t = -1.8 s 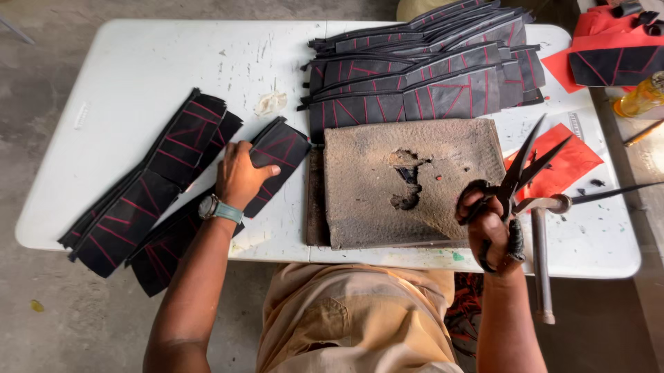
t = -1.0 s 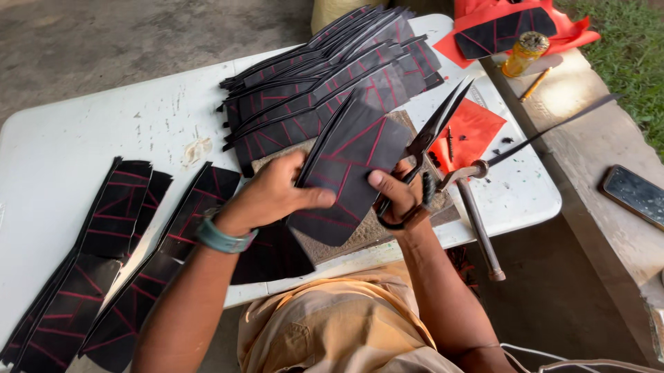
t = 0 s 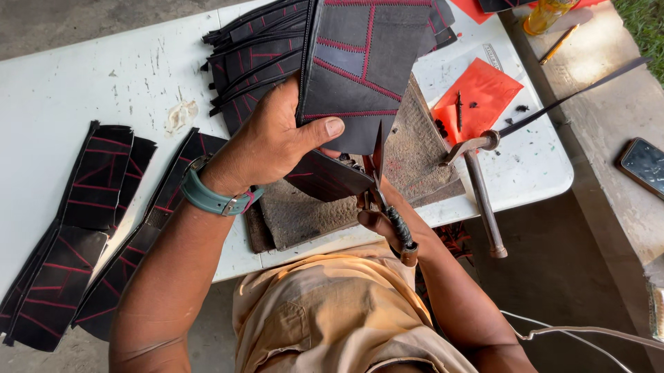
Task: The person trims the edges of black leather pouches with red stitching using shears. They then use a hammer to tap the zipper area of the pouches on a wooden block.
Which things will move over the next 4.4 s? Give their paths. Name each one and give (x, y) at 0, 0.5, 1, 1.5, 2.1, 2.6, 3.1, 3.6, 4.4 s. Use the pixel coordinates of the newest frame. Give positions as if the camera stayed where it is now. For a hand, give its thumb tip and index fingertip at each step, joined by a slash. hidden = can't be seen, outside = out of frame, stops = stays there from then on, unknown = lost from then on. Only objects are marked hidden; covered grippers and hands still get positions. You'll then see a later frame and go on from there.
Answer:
large metal shears with wrapped handles: (380, 192) (382, 190) (386, 191) (373, 203) (380, 194) (377, 194) (380, 192) (385, 182) (391, 184)
black leather pouch with red stitching and a blue patch: (348, 109) (343, 108) (345, 110) (327, 104) (358, 123) (363, 125) (365, 123) (344, 96) (335, 126)
left hand: (341, 121)/(351, 89) (340, 126)/(347, 89) (339, 132)/(345, 97) (324, 124)/(338, 85) (346, 127)/(353, 105) (340, 136)/(332, 109) (341, 135)/(356, 105) (337, 99)/(341, 69) (340, 143)/(340, 116)
right hand: (363, 218)/(360, 180) (369, 182)/(362, 184) (358, 194)/(361, 195) (371, 245)/(351, 213) (386, 235)/(369, 209) (384, 236)/(384, 218) (390, 227)/(392, 220) (375, 212)/(363, 179) (391, 222)/(371, 185)

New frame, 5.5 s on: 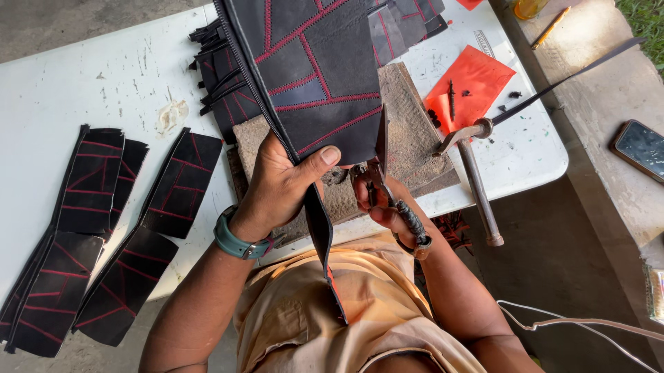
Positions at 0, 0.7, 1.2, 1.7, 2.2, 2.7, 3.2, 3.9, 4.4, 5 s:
large metal shears with wrapped handles: (382, 184) (390, 146) (398, 137) (436, 118) (372, 198) (376, 194) (378, 191) (383, 212) (380, 216) (386, 206)
black leather pouch with red stitching and a blue patch: (322, 135) (342, 161) (349, 182) (297, 168) (241, 140) (253, 147) (252, 149) (250, 150) (255, 153) (245, 150)
left hand: (335, 151)/(334, 138) (331, 168)/(318, 132) (339, 183)/(325, 152) (307, 147)/(308, 124) (290, 102)/(297, 86) (300, 107)/(305, 92) (300, 108)/(305, 90) (310, 128)/(321, 103) (314, 135)/(329, 112) (297, 107)/(301, 87)
right hand: (372, 217)/(366, 198) (359, 196)/(358, 158) (363, 170)/(354, 163) (386, 168)/(371, 152) (378, 236)/(364, 214) (376, 229)/(361, 205) (376, 223)/(380, 217) (387, 243)/(378, 219) (391, 248)/(388, 225) (396, 245)/(375, 222)

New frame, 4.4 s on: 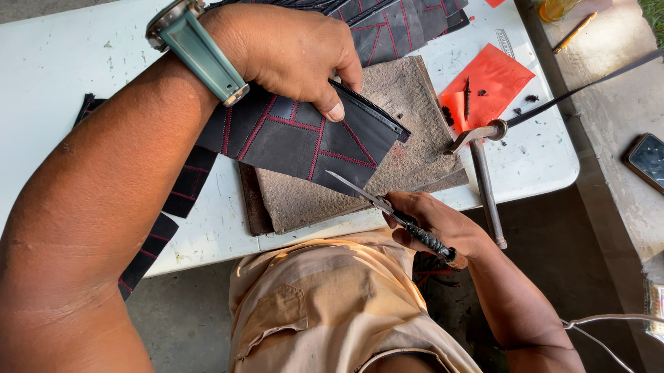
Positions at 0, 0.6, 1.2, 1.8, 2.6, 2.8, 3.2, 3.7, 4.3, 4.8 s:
large metal shears with wrapped handles: (389, 209) (397, 200) (399, 184) (394, 187) (417, 128) (423, 127) (448, 120) (468, 122) (455, 123) (423, 131)
black leather pouch with red stitching and a blue patch: (270, 133) (262, 128) (273, 151) (270, 160) (376, 221) (373, 216) (346, 184) (332, 180) (63, 219) (64, 206)
black leather pouch with red stitching and a pebbled patch: (171, 214) (171, 214) (171, 214) (171, 214) (171, 214) (171, 214) (171, 214) (171, 214) (171, 214) (165, 171)
left hand: (334, 119)/(350, 97) (321, 88)/(325, 67) (326, 103)/(326, 84) (319, 115)/(321, 95) (366, 180)/(374, 160) (363, 175)/(370, 156) (347, 151)/(334, 149) (304, 197)/(301, 191) (92, 172)/(64, 157) (176, 158)/(155, 142)
right hand: (399, 242)/(397, 219) (404, 239)/(384, 215) (395, 221)/(382, 199) (390, 228)/(383, 210) (383, 195)/(369, 168) (383, 188)/(375, 159) (404, 167)/(391, 135) (418, 144)/(415, 112) (412, 147)/(414, 148) (378, 164)/(382, 156)

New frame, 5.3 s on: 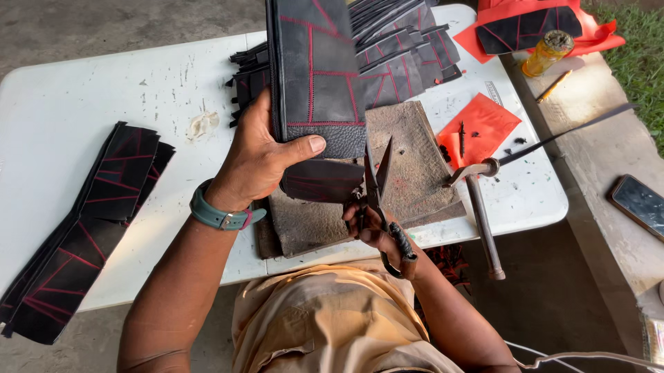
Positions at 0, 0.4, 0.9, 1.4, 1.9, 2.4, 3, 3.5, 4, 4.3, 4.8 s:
large metal shears with wrapped handles: (376, 203) (381, 209) (379, 204) (377, 203) (380, 205) (380, 203) (381, 214) stops
black leather pouch with red stitching and a pebbled patch: (322, 119) (338, 131) (337, 131) (335, 133) (338, 135) (338, 136) (341, 135) (356, 145) stops
left hand: (319, 141)/(311, 84) (330, 153)/(333, 102) (327, 153)/(328, 104) (327, 154)/(325, 107) (330, 157)/(326, 110) (331, 157)/(327, 110) (330, 140)/(346, 76) (342, 157)/(367, 93) (343, 158)/(360, 98) (343, 158)/(362, 97) (339, 158)/(352, 87)
right hand: (363, 225)/(351, 218) (380, 240)/(356, 208) (368, 231)/(357, 198) (370, 230)/(358, 198) (373, 232)/(367, 212) (366, 223)/(373, 222) (386, 255)/(379, 236) (389, 256)/(373, 233) (393, 253)/(379, 232) (388, 257)/(372, 228) (389, 250)/(387, 236)

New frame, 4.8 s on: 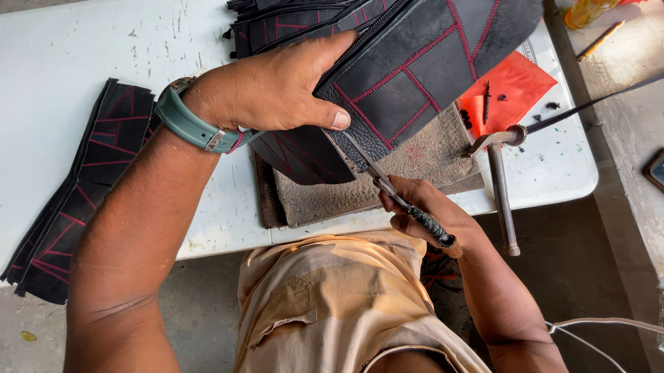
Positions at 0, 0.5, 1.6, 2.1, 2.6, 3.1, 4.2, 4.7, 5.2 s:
large metal shears with wrapped handles: (388, 186) (388, 185) (391, 176) (393, 174) (391, 176) (413, 158) (433, 172) (420, 188) (416, 202)
black leather pouch with red stitching and a pebbled patch: (368, 109) (371, 108) (355, 94) (357, 98) (356, 97) (358, 137) (288, 75) (251, 129) (271, 129)
left hand: (345, 125)/(362, 39) (347, 117)/(360, 25) (341, 117)/(336, 48) (344, 120)/(341, 57) (353, 116)/(348, 38) (350, 159)/(347, 120) (241, 67)/(256, 19) (311, 101)/(327, 88) (333, 108)/(348, 95)
right hand: (394, 227)/(393, 211) (393, 223)/(391, 212) (392, 213)/(384, 161) (382, 210)/(372, 158) (382, 208)/(370, 173) (386, 202)/(378, 174) (411, 200)/(413, 197) (434, 227)/(404, 208) (421, 232)/(406, 209)

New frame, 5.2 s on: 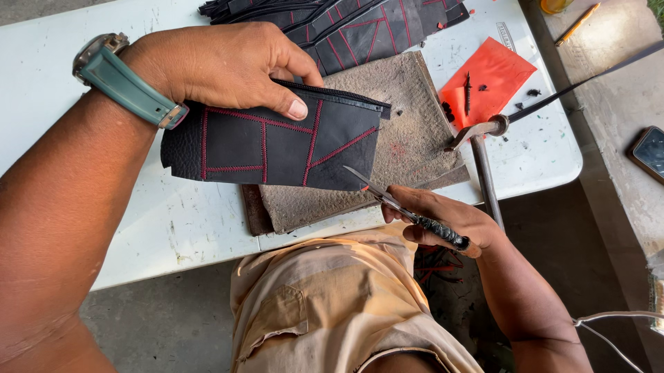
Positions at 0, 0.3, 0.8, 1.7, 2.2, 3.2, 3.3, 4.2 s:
large metal shears with wrapped handles: (399, 207) (395, 207) (397, 210) (401, 189) (404, 181) (420, 135) (424, 132) (532, 105)
black leather pouch with red stitching and a pebbled patch: (239, 145) (237, 146) (245, 141) (268, 146) (279, 148) (393, 247) (389, 242) (18, 215)
left hand: (303, 119)/(319, 103) (305, 120)/(321, 100) (312, 119)/(331, 90) (311, 105)/(316, 80) (304, 102)/(306, 71) (374, 201)/(383, 179) (369, 197)/(378, 173) (78, 144)/(59, 123)
right hand: (406, 239)/(390, 215) (400, 239)/(398, 218) (405, 237)/(409, 222) (407, 229)/(385, 200) (397, 213)/(399, 202) (376, 170)/(368, 154) (376, 168)/(369, 153) (515, 132)/(533, 123)

